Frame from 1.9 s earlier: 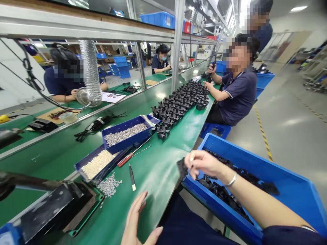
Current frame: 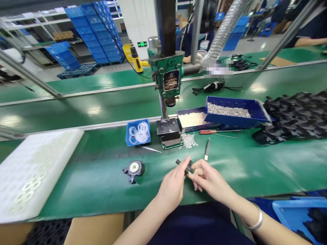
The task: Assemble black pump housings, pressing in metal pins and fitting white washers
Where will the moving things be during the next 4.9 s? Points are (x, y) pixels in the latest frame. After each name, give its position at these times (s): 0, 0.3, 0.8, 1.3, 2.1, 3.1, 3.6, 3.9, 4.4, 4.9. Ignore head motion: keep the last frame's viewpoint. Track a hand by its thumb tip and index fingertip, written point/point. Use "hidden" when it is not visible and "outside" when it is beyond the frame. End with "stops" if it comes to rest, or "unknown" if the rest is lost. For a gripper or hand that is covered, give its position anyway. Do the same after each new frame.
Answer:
black pump cover with spout: (186, 167) (187, 178) (199, 168) (182, 152) (178, 163) (170, 121) (170, 118) (169, 118) (183, 164) (183, 165)
black pump housing with white rotor: (134, 170) (134, 170) (143, 172) (177, 167) (175, 171) (171, 128) (171, 124) (170, 125) (183, 171) (183, 172)
small white shaft pin: (190, 173) (192, 196) (196, 179) hidden hidden hidden hidden hidden hidden hidden
left hand: (183, 178)/(190, 161) (185, 188)/(196, 177) (140, 181)/(145, 158) (183, 177)/(173, 152) (183, 178)/(177, 161) (177, 130)/(167, 117) (177, 127)/(168, 115) (176, 126)/(167, 115) (188, 175)/(180, 162) (183, 171)/(182, 160)
right hand: (190, 174)/(193, 173) (194, 175)/(184, 173) (203, 166)/(198, 164) (184, 151)/(188, 151) (176, 166)/(184, 165) unknown

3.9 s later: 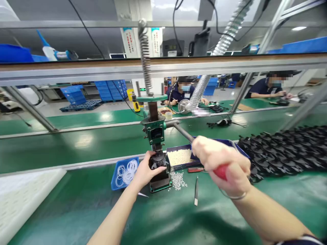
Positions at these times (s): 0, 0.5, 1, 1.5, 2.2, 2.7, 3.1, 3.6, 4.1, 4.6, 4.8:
black pump cover with spout: (158, 159) (173, 212) (172, 214) (174, 212) (174, 206) stops
black pump housing with white rotor: (158, 165) (174, 224) (174, 224) (175, 222) (175, 216) stops
left hand: (163, 167)/(156, 155) (177, 230)/(169, 210) (172, 223)/(171, 207) (173, 221)/(172, 205) (175, 215)/(167, 194) (167, 207)/(171, 204) (163, 206)/(164, 211) (164, 210)/(166, 210) (163, 211)/(166, 209) (164, 212)/(165, 205) (164, 215)/(168, 208)
right hand: (231, 166)/(207, 170) (197, 145)/(199, 145) (197, 149)/(199, 148) (198, 144)/(201, 146) (189, 168)/(191, 171) (176, 194)/(178, 198) (180, 198)/(181, 201) (180, 201)/(179, 198) (180, 199)/(180, 198) (205, 150)/(205, 149) (204, 151)/(206, 153)

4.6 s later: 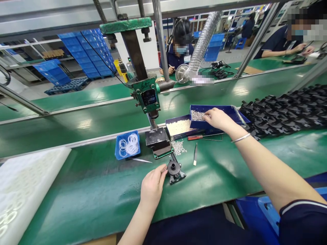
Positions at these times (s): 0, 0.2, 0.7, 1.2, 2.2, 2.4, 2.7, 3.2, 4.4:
black pump cover with spout: (174, 167) (174, 167) (174, 167) (174, 167) (174, 168) (173, 168) (175, 169) (175, 170) (208, 163)
black pump housing with white rotor: (176, 175) (176, 175) (176, 175) (176, 175) (176, 175) (175, 176) (175, 177) (175, 178) (208, 170)
left hand: (165, 173)/(166, 167) (165, 174)/(168, 169) (166, 175)/(166, 165) (173, 169)/(173, 166) (165, 166)/(173, 162) (168, 173)/(172, 162) (176, 182)/(174, 165) (177, 184)/(174, 166) (187, 190)/(186, 171)
right hand: (204, 117)/(204, 117) (203, 120)/(205, 121) (203, 112)/(205, 114) (175, 167)/(177, 170) (185, 161)/(186, 161) (179, 171)/(180, 172) (179, 176)/(178, 177) (186, 181)/(178, 179) (212, 175)/(206, 165)

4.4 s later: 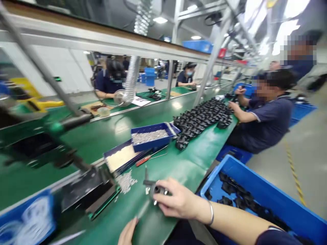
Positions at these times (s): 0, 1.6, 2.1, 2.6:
left hand: (145, 239)/(137, 214) (159, 241)/(162, 225) unknown

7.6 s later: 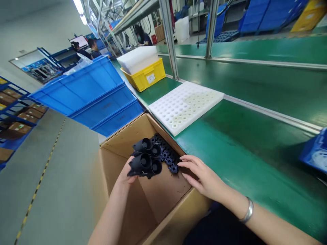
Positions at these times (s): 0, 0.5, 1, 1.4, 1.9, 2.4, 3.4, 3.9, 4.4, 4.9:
pair of black pump housings: (147, 148) (245, 174) (322, 186) outside outside (218, 139) (208, 129) (208, 129) (206, 128) (203, 128)
pair of black pump housings: (145, 165) (240, 209) (303, 211) (317, 205) outside outside outside (230, 147) (224, 141) (216, 137)
right hand: (187, 174)/(179, 166) (251, 207)/(234, 195) (306, 206)/(286, 201) (326, 203)/(302, 196) outside/(318, 230) outside/(313, 219) (304, 209)/(281, 196) (280, 186)/(268, 181) (231, 175)/(236, 150) (206, 152)/(217, 131)

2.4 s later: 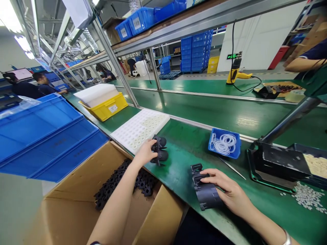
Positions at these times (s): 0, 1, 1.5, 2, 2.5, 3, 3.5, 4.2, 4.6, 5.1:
pair of black pump housings: (159, 150) (152, 145) (152, 145) (152, 144) (152, 145) (153, 144) stops
pair of black pump housings: (204, 187) (197, 181) (169, 154) (164, 151) (162, 150) (160, 148) stops
left hand: (158, 155)/(161, 144) (182, 190)/(201, 183) (161, 160)/(171, 151) (152, 143)/(154, 138) (153, 145)/(156, 140) (152, 142)/(155, 139) (151, 141)/(155, 139) (151, 140)/(156, 140) (151, 140)/(156, 140) (138, 140)/(139, 135)
right hand: (213, 183)/(201, 182) (197, 178)/(192, 176) (194, 170)/(193, 170) (172, 175)/(172, 155) (159, 163)/(163, 145) (156, 160)/(161, 144) (157, 158)/(160, 145) (157, 158)/(160, 144) (157, 158)/(160, 144) (157, 167)/(153, 155)

